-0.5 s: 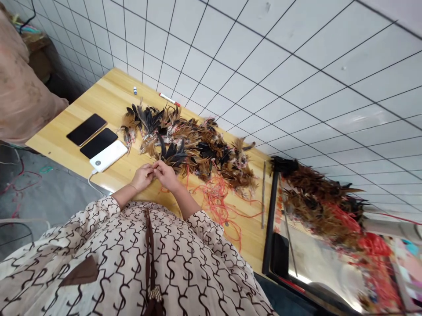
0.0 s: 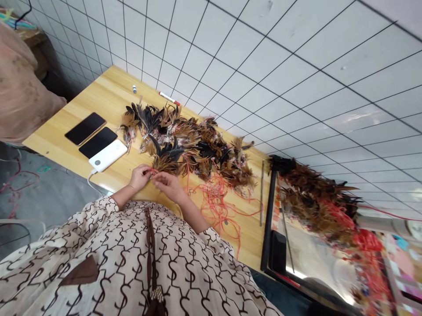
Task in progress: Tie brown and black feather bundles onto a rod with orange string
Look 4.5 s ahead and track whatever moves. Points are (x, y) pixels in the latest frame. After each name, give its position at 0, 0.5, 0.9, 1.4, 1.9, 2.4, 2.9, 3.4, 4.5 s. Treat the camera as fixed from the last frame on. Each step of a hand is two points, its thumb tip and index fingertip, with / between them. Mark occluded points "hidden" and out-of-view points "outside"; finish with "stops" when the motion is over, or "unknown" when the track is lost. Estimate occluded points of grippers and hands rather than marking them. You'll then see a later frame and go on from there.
orange string: (154, 173) (153, 171) (154, 168) stops
right hand: (154, 182)/(155, 180) (152, 175)/(148, 174) (150, 172)/(146, 172) (149, 170)/(148, 174) (151, 173)/(148, 173) (148, 171)/(146, 174) (148, 172)/(147, 175) (150, 172)/(150, 173) (150, 171)/(147, 171)

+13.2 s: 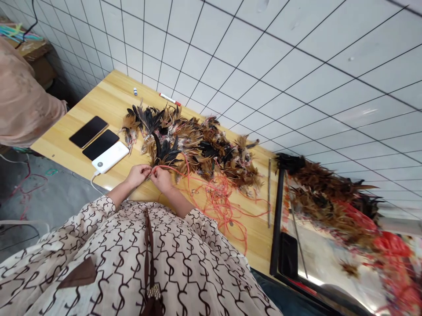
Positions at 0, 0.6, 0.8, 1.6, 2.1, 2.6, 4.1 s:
rod with brown and black feathers: (165, 155) (165, 155) (165, 155) (165, 155) (163, 156) (163, 154) (183, 149)
orange string: (159, 167) (159, 173) (159, 173) (159, 172) (161, 172) (159, 170) (170, 175)
left hand: (149, 172)/(153, 172) (155, 171)/(153, 172) (156, 170)/(153, 172) (154, 170)/(151, 171) (146, 171)/(149, 171) (151, 174)/(149, 171) (167, 175)/(161, 169)
right hand: (151, 174)/(149, 174) (151, 174)/(149, 174) (150, 173)/(149, 174) (153, 172)/(153, 174) (155, 176)/(154, 176) (155, 175)/(152, 176) (169, 176)/(165, 180)

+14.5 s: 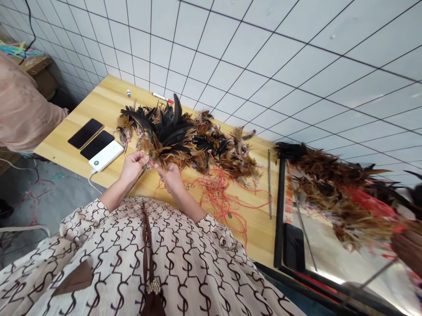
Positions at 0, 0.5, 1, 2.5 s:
rod with brown and black feathers: (165, 136) (165, 138) (166, 140) (165, 145)
left hand: (151, 156)/(146, 160) (152, 164)/(146, 165) (152, 168)/(146, 165) (151, 170)/(147, 167)

